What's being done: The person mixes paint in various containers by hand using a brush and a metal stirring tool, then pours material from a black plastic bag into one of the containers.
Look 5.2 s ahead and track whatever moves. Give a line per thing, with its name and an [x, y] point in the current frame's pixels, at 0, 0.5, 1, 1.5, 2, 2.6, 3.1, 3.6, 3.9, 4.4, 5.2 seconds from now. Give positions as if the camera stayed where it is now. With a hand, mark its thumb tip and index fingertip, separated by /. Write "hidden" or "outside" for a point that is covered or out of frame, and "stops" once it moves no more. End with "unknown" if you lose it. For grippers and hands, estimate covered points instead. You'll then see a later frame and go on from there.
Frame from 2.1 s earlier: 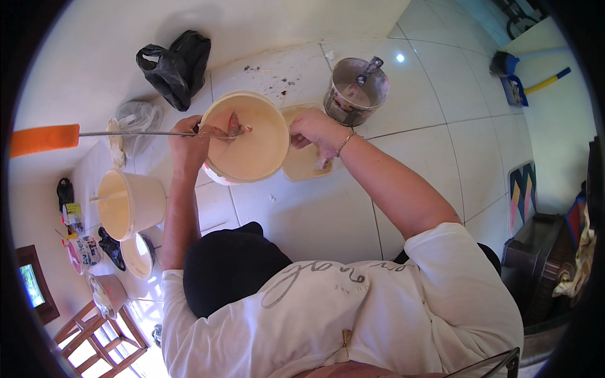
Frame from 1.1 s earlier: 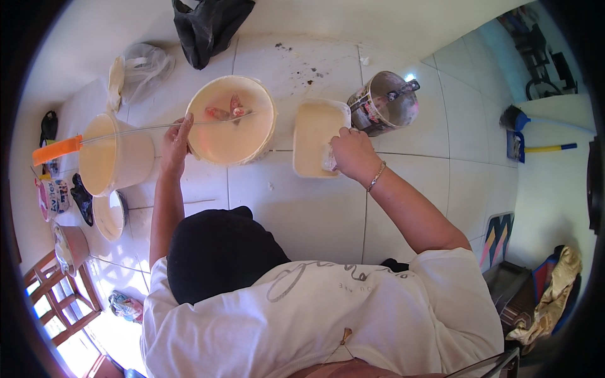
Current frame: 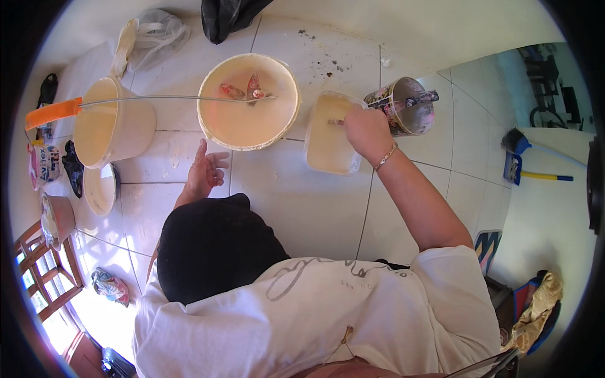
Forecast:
pink-handled paintbrush: [339, 123] [342, 145] [335, 136] [343, 105] [342, 132] [342, 120] [347, 118] [350, 156] [340, 159] [343, 129] [340, 139]
left hand: [201, 140]/[228, 157] [206, 142]/[230, 157] [207, 142]/[231, 157] [209, 143]/[232, 157] [210, 141]/[233, 157] [211, 142]/[234, 158] [211, 142]/[234, 159] stops
right hand: [352, 123]/[357, 125] [361, 146]/[363, 147] [344, 138]/[353, 138] [357, 110]/[364, 111] [354, 137]/[358, 140] [355, 127]/[358, 130] [353, 125]/[357, 129] [362, 163]/[363, 164] [354, 165]/[358, 159] [352, 136]/[358, 135] [358, 143]/[353, 138]

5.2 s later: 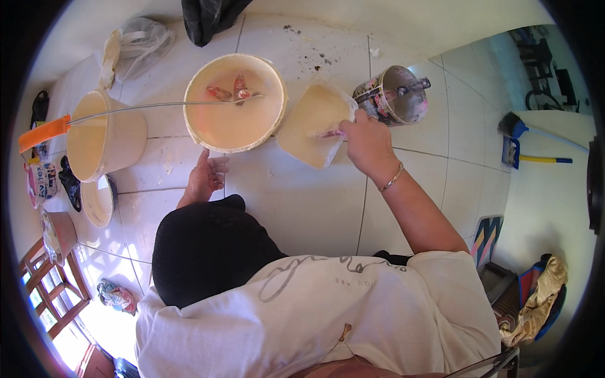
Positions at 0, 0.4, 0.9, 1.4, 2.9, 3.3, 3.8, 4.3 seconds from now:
pink-handled paintbrush: [331, 133] [314, 115] [336, 123] [299, 135] [329, 135] [341, 132] [372, 116] [396, 107]
right hand: [350, 136]/[344, 131] [327, 121]/[321, 119] [349, 127]/[345, 128] [309, 140]/[312, 138] [335, 137]/[340, 137] [355, 140]/[354, 139] [401, 141]/[398, 127] [424, 138]/[423, 123]

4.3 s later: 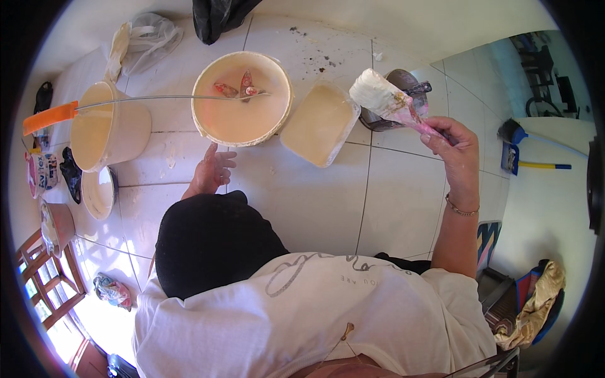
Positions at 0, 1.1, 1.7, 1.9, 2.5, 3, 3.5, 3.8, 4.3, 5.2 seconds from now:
pink-handled paintbrush: [399, 108] [344, 139] [339, 130] stops
black plastic bag of powder: [221, 16] [221, 16] [221, 16] [221, 16] [221, 16] [221, 16] [221, 16] [221, 16] [221, 16] outside
left hand: [213, 142]/[234, 156] [225, 150]/[241, 162] [225, 150]/[240, 162] [222, 151]/[237, 164] [203, 174]/[199, 177] [364, 180]/[358, 147] [509, 273]/[511, 262] [525, 254]/[524, 242] [344, 11]/outside outside
right hand: [425, 139]/[425, 124] [365, 161]/[360, 147] [360, 144]/[352, 134] [354, 146]/[352, 132] [416, 191]/[419, 185] [413, 182]/[422, 162] [395, 171]/[410, 153] [388, 177]/[400, 158] [388, 178]/[400, 158] [392, 179]/[402, 163]

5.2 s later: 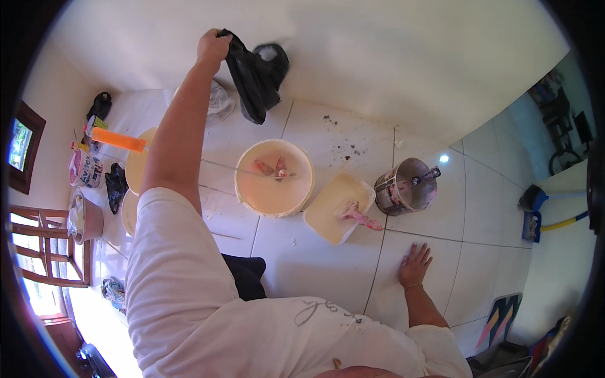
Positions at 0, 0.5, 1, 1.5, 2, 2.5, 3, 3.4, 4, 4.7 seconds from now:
black plastic bag of powder: [255, 76] [264, 61] [391, 117] [449, 152] [436, 224] [454, 273] [438, 269] [421, 274] [424, 269] [419, 269]
left hand: [232, 38]/[225, 36] outside outside [518, 86]/[526, 81] [541, 226]/[543, 218] [480, 283]/[486, 279] [411, 285]/[397, 273] [404, 286]/[389, 273] [393, 263]/[386, 258] [425, 251]/[424, 254]
right hand: [406, 260]/[417, 245] [436, 211]/[430, 219] [404, 161]/[373, 148] [453, 201]/[434, 185] [494, 214]/[475, 207] [491, 266]/[486, 264] [485, 263]/[482, 258] [449, 278]/[457, 268] [471, 259]/[465, 259] [471, 269]/[467, 263]

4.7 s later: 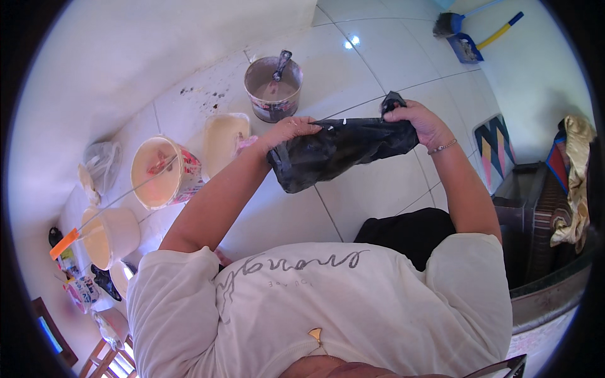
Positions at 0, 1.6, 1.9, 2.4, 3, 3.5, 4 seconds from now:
black plastic bag of powder: [340, 148] [336, 150] [329, 159] [326, 157] [326, 139] [300, 135] [286, 119]
left hand: [321, 129]/[327, 131] [305, 149]/[297, 134] [310, 152]/[294, 147] [308, 150]/[303, 155] [304, 130]/[315, 130] [287, 120]/[313, 110] [269, 107]/[294, 93]
right hand: [389, 112]/[382, 110] [355, 183]/[355, 184] [350, 135]/[346, 109] [344, 124]/[343, 123] [354, 97]/[345, 95] [336, 65]/[328, 68] [343, 47]/[330, 58]

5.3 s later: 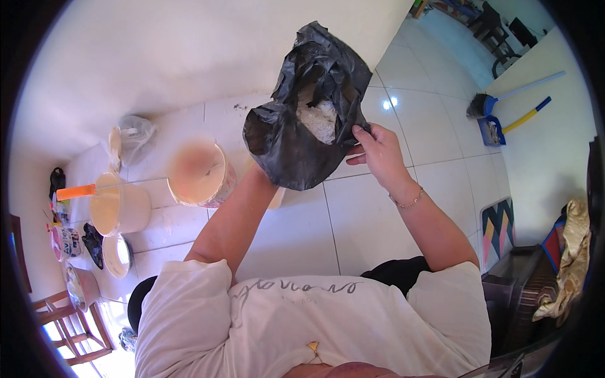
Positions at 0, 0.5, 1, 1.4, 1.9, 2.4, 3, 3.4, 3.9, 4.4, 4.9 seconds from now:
black plastic bag of powder: [308, 109] [280, 94] [285, 102] [282, 104] [312, 97] [328, 107] [332, 109] [340, 106] [333, 106] [332, 106] [340, 113]
dark-handled putty knife: [335, 121] [335, 121] [330, 121] [331, 141] [378, 129] [396, 142] [364, 122] [365, 132] [358, 132] [352, 139] [358, 141]
left hand: [278, 110]/[304, 101] [239, 103]/[260, 91] [245, 112]/[262, 104] [244, 113]/[262, 107] [283, 94]/[291, 92] [304, 94]/[306, 87] [322, 91]/[321, 76] [336, 91]/[332, 71] [324, 92]/[321, 73] [322, 93]/[315, 74] [331, 101]/[327, 82]
right hand: [354, 126]/[350, 134] [350, 105]/[356, 103] [341, 117]/[339, 109] [336, 139]/[343, 132] [393, 131]/[399, 132] [417, 149]/[418, 150] [378, 134]/[382, 129] [372, 141]/[377, 135] [365, 142]/[369, 135] [361, 154]/[364, 147] [364, 155]/[367, 149]

